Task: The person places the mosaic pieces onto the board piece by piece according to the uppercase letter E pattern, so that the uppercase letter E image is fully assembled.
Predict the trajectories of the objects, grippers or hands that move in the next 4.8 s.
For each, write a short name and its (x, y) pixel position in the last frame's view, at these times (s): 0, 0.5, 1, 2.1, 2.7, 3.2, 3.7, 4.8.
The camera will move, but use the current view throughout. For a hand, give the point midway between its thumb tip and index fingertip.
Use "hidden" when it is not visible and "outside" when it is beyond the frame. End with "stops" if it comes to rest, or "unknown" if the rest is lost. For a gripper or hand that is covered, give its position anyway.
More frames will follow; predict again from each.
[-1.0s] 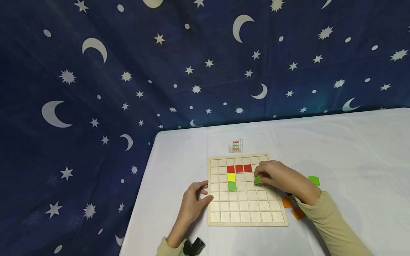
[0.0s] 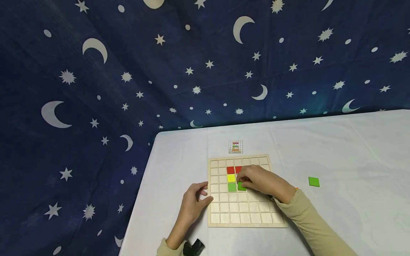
green square tile: (314, 182) (314, 182) (314, 182) hidden (313, 182) (314, 180) (306, 180) (265, 178)
right hand: (242, 187) (243, 187) (252, 184) (291, 183) (312, 185) (315, 185) (307, 183) (265, 180)

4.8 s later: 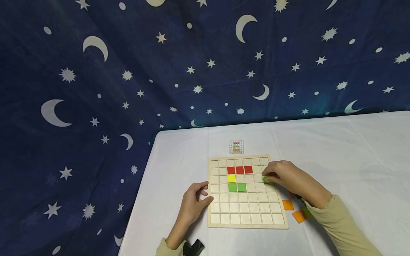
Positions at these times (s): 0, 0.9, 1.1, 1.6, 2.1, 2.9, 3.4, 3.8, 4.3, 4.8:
green square tile: (267, 179) (250, 185) stops
right hand: (266, 181) (250, 188) (250, 189) (250, 189) (251, 188) (277, 185) (292, 195) (304, 207) (311, 217) (315, 217)

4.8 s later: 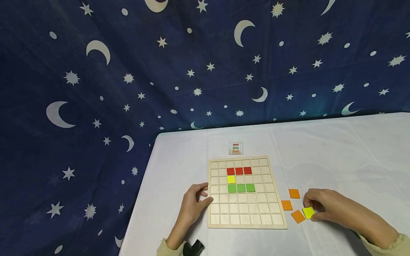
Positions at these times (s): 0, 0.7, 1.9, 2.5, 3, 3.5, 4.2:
yellow square tile: (309, 212) (292, 204) (247, 196) (234, 196) stops
right hand: (313, 216) (298, 205) (253, 198) (239, 197) (236, 195) (235, 199) (240, 198)

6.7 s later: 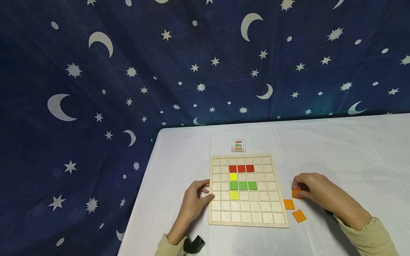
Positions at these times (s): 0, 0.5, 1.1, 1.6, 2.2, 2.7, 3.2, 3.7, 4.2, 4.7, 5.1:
orange square tile: (295, 193) (281, 191) (255, 194) (241, 200) (234, 201) (235, 206) stops
right hand: (298, 196) (285, 194) (257, 197) (242, 202) (237, 204) (236, 207) (238, 205) (253, 199) (270, 199) (286, 202) (287, 204)

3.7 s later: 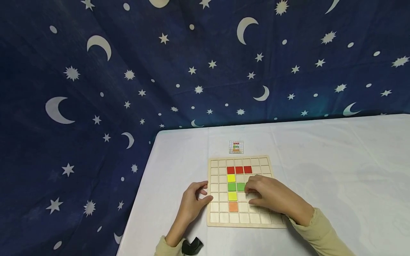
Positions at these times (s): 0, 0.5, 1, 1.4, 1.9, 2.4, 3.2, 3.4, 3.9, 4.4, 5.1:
orange square tile: (287, 204) (287, 204) (287, 204) (287, 204) (286, 204) (284, 201) (256, 200) (249, 201) (243, 204) stops
right hand: (251, 200) (267, 200) (283, 203) (285, 204) (286, 208) (285, 205) (258, 204) (251, 204) (243, 207) (243, 207) (255, 205)

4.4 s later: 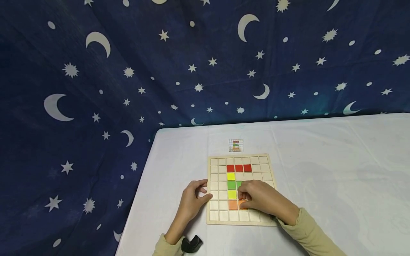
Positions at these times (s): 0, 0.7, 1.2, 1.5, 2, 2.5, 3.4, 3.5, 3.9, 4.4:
orange square tile: (297, 216) (297, 216) (297, 216) (297, 216) (295, 214) (295, 212) (268, 203) (265, 202) (255, 204) (253, 206)
right hand: (243, 205) (255, 203) (274, 207) (284, 211) (295, 216) (295, 216) (270, 205) (266, 204) (256, 204) (253, 205)

